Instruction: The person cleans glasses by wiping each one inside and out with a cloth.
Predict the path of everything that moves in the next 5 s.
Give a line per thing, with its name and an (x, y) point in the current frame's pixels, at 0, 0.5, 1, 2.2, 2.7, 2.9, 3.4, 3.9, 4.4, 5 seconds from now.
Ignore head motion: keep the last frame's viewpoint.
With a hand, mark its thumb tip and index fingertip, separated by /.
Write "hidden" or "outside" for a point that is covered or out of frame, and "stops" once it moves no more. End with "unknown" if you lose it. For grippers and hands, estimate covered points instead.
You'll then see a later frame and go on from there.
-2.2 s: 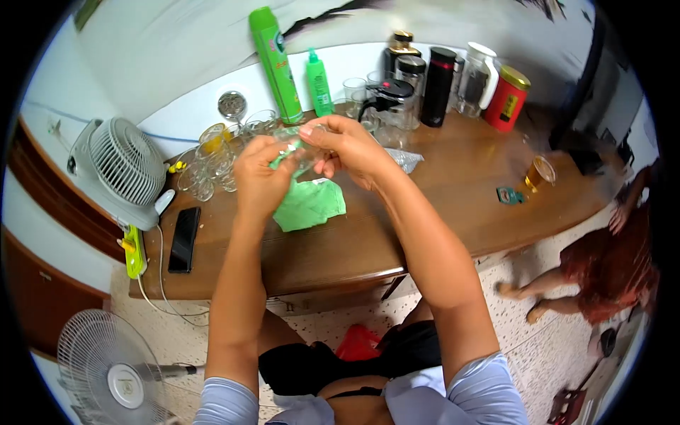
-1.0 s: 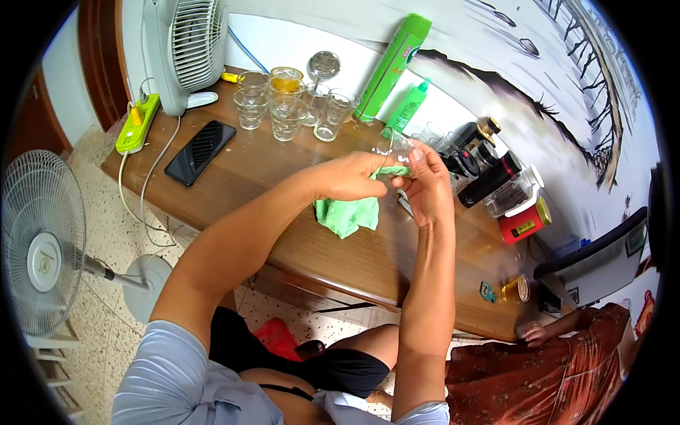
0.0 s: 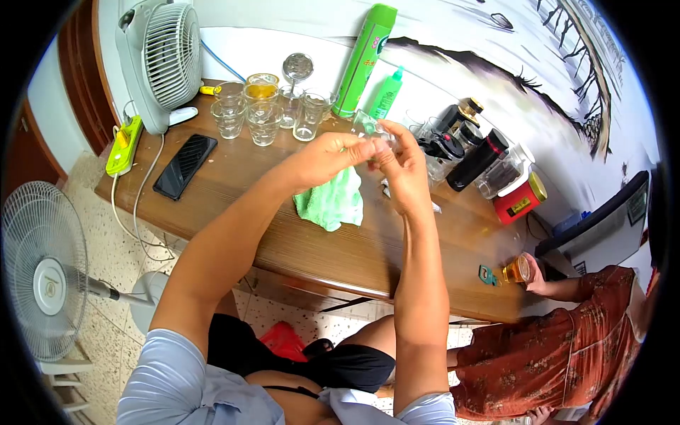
clear drinking glass: (373, 132) (378, 135) (368, 134) (380, 148) (382, 143) (359, 153) (351, 156) (376, 147) (367, 149) (357, 159)
light green cloth: (331, 199) (331, 197) (329, 193) (332, 201) (339, 184) (334, 196) (329, 175) (351, 196) (343, 203) (330, 204)
left hand: (372, 150)/(381, 161) (371, 152)/(382, 149) (362, 131)/(377, 146) (369, 163)/(374, 172) (344, 144)/(341, 111) (345, 146)/(359, 133) (330, 104)/(348, 99) (347, 116)/(374, 122) (359, 127)/(370, 151) (342, 119)/(360, 131)
right hand: (375, 140)/(377, 126) (407, 128)/(372, 134) (356, 155)/(377, 119) (365, 169)/(375, 122) (366, 146)/(397, 126) (348, 156)/(376, 134) (336, 157)/(370, 160) (371, 141)/(388, 153) (368, 143)/(385, 164) (363, 147)/(368, 165)

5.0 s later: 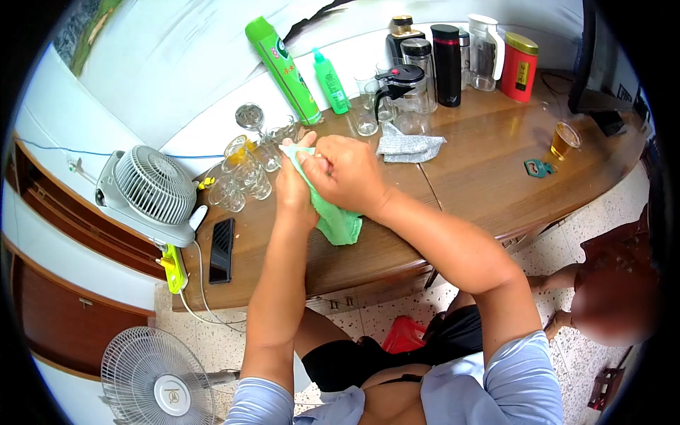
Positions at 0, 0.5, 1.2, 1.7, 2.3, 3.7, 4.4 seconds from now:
clear drinking glass: (319, 163) (343, 132) (327, 159) (331, 140) hidden (338, 149) (344, 156)
light green cloth: (333, 210) (353, 204) (337, 214) (341, 208) (345, 218) (345, 200) (340, 192)
left hand: (285, 142)/(313, 134) (325, 143)/(342, 131) (277, 139)/(315, 150) (292, 136)/(324, 143) (291, 138)/(322, 130) (324, 147)/(313, 129) (314, 169)/(300, 113)
right hand: (303, 156)/(324, 163) (329, 120)/(346, 139) (306, 149)/(331, 161) (319, 125)/(338, 143) (313, 140)/(326, 153) (336, 113)/(346, 136) (332, 123)/(342, 145)

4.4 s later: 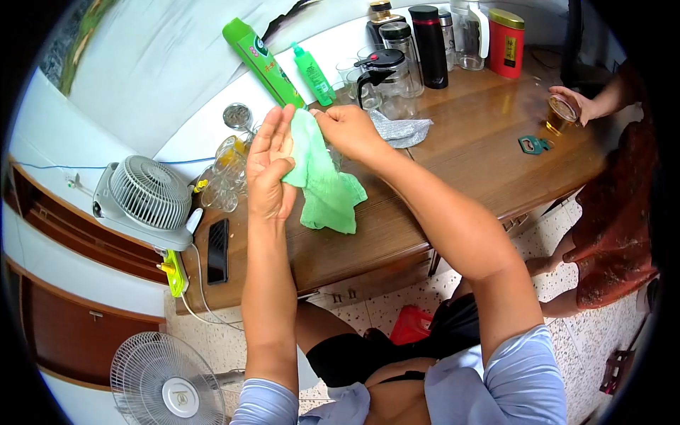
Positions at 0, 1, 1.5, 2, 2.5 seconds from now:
clear drinking glass: (327, 147) (315, 141) (297, 140) (301, 135) (306, 131)
light green cloth: (323, 183) (335, 204) (327, 200) (325, 191) (341, 201)
left hand: (294, 162)/(277, 108) (282, 138)/(316, 137) (273, 136)/(318, 129) (269, 139)/(300, 136) (286, 139)/(309, 135)
right hand: (311, 114)/(324, 136) (293, 136)/(318, 148) (286, 132)/(312, 142) (276, 153)/(307, 163) (301, 124)/(323, 131)

